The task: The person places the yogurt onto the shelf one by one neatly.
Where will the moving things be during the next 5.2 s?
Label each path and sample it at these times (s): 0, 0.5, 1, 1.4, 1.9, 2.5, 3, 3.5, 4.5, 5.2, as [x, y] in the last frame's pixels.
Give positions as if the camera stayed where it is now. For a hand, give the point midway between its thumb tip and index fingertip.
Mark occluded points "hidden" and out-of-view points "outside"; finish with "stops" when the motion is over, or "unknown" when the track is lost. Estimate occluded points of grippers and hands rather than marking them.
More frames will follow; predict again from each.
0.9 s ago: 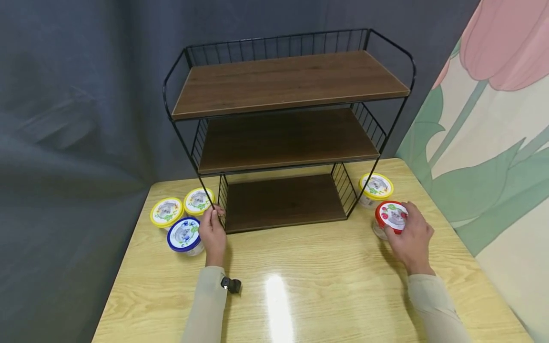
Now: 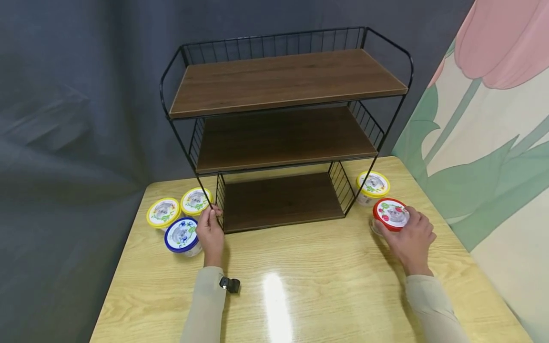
yogurt tub with red lid: [389, 217] [387, 217] [386, 216] [382, 217] [375, 220] [361, 223] [348, 224] [336, 212] [285, 161] [233, 142]
right hand: [397, 216] [406, 216] [397, 216] [392, 217] [384, 219] [368, 224] [356, 224] [348, 211] [299, 157] [245, 133]

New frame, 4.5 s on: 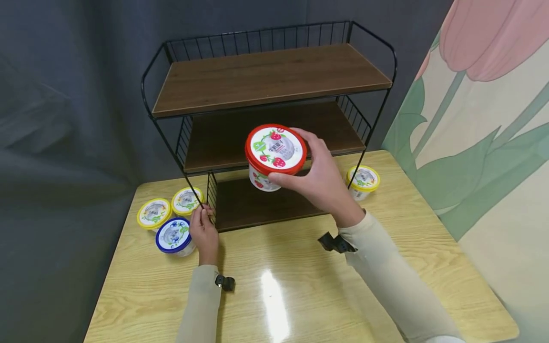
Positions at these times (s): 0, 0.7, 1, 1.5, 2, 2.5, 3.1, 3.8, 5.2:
yogurt tub with red lid: [274, 157] [221, 140] [214, 139] [208, 138] stops
right hand: [287, 153] [232, 130] [225, 130] [217, 129] [218, 130] [284, 149] [315, 213] [339, 228] [372, 180]

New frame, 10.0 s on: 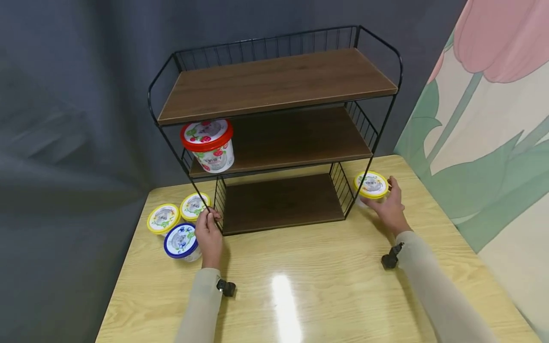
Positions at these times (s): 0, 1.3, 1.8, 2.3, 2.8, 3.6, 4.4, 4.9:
yogurt tub with yellow lid: [371, 189] [373, 190] [376, 190] [375, 192] [377, 193] [379, 193] [376, 205] [369, 212]
right hand: [385, 186] [381, 182] [383, 181] [383, 185] [388, 190] [388, 190] [384, 209] [378, 215]

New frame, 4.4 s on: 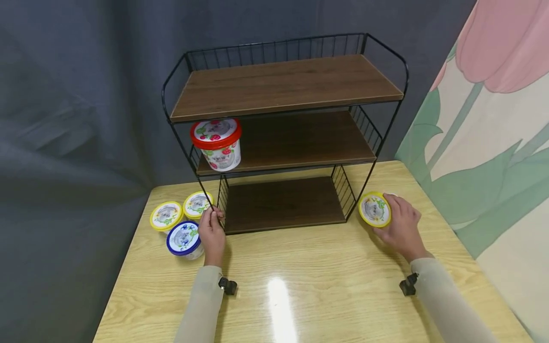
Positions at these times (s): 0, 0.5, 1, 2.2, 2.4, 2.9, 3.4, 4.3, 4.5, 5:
yogurt tub with yellow lid: [377, 209] [371, 214] [365, 202] [318, 146] [310, 145] [291, 141] [284, 139] stops
right hand: [385, 213] [380, 217] [375, 207] [328, 143] [319, 140] [300, 132] [292, 129] [292, 126] [312, 120] [336, 209]

